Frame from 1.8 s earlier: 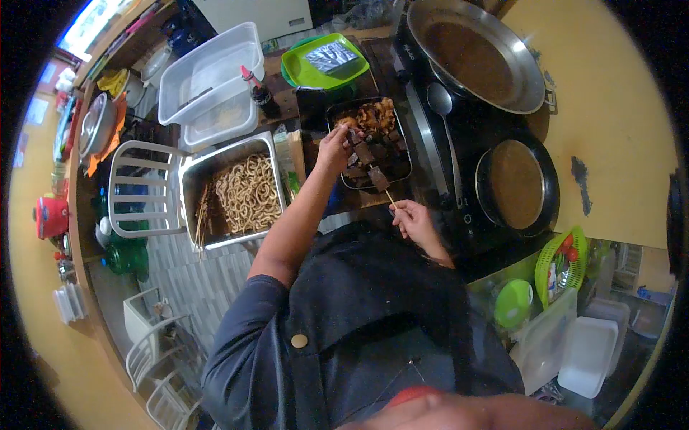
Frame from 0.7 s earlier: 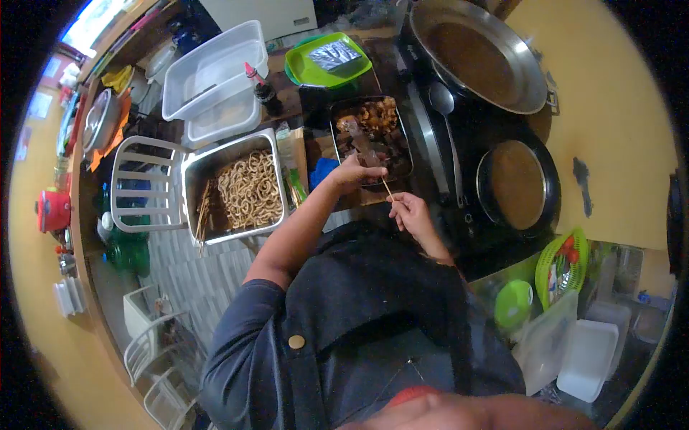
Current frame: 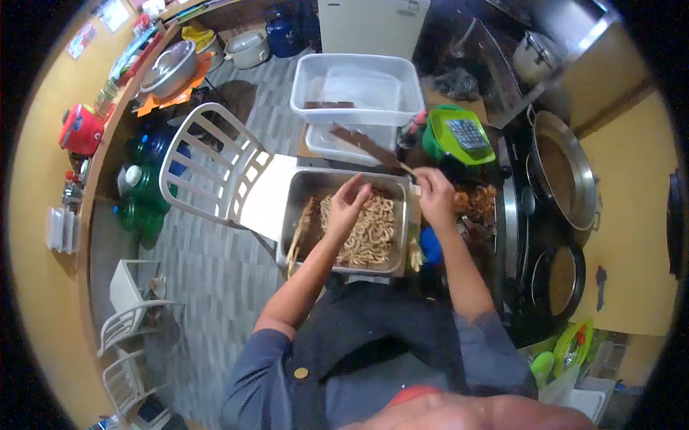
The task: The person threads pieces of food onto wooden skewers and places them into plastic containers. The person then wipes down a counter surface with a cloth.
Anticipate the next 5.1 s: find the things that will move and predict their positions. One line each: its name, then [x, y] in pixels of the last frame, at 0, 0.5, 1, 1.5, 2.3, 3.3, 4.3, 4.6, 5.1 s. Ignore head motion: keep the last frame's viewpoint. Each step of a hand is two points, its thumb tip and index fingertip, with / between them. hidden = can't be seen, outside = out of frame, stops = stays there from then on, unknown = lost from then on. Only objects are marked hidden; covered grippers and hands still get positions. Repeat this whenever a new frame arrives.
wooden skewer with dark brown cubes: [367, 145] [333, 92] [340, 101] [334, 98] [334, 98] [334, 98] [334, 98] [334, 98] hidden
left hand: [368, 189]/[361, 175] [313, 207]/[312, 195] [305, 203]/[306, 191] [318, 204]/[320, 192] [194, 273]/[197, 265] [111, 181]/[115, 179] [200, 37]/[206, 36] [249, 7]/[254, 9] outside
right hand: [422, 176]/[419, 173] [374, 91]/[370, 90] [374, 104]/[375, 102] [361, 86]/[359, 82] [95, 331]/[102, 304] [174, 142]/[177, 141] [218, 39]/[222, 39] [266, 32]/[269, 34] [363, 14]/[365, 16]

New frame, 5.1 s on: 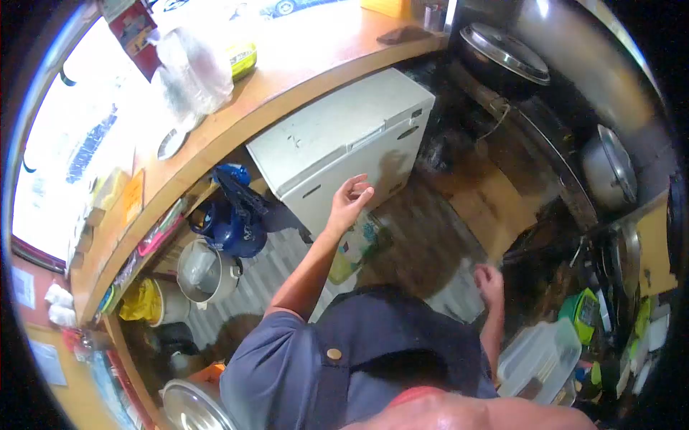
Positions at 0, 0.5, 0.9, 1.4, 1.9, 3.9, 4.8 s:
left hand: [371, 191]/[365, 177] [318, 55]/[303, 45] [312, 56]/[297, 48] [306, 52]/[287, 50] [302, 57]/[284, 56] [305, 50]/[285, 52] unknown
right hand: [478, 271]/[476, 267] [448, 58]/[447, 55] outside outside outside outside unknown

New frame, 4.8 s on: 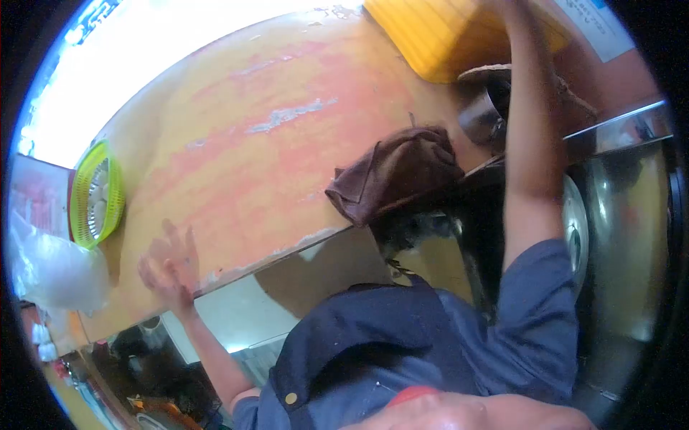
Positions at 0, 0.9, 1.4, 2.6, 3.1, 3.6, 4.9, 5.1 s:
brown cloth: [393, 172] [158, 202] [347, 26] [214, 223] [214, 223] [214, 223] [426, 115] [384, 130]
green plastic basket of eggs: [96, 195] [96, 195] [96, 195] [113, 140] outside outside outside outside

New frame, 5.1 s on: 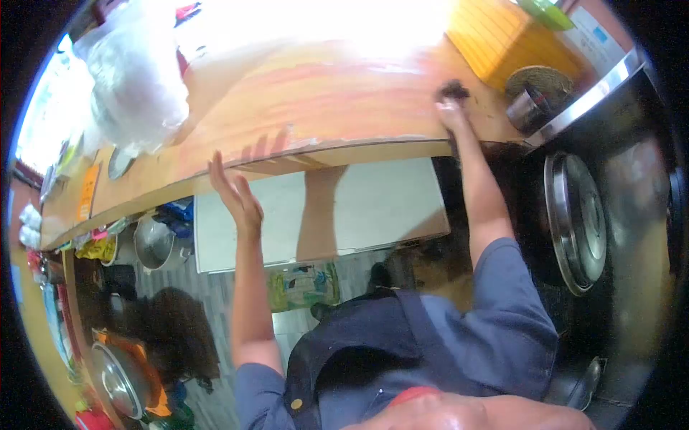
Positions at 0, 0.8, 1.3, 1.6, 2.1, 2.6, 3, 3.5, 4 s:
brown cloth: [452, 97] [370, 50] [466, 76] [337, 116] [192, 266] outside outside outside outside
left hand: [242, 173]/[221, 154] [215, 313]/[201, 310] [269, 380]/[265, 385] [274, 411]/[274, 416] outside outside outside outside outside
right hand: [434, 106]/[443, 99] [381, 52]/[384, 47] [461, 87]/[465, 86] [335, 126]/[337, 115] [179, 271]/[178, 264] [187, 429]/outside outside outside outside

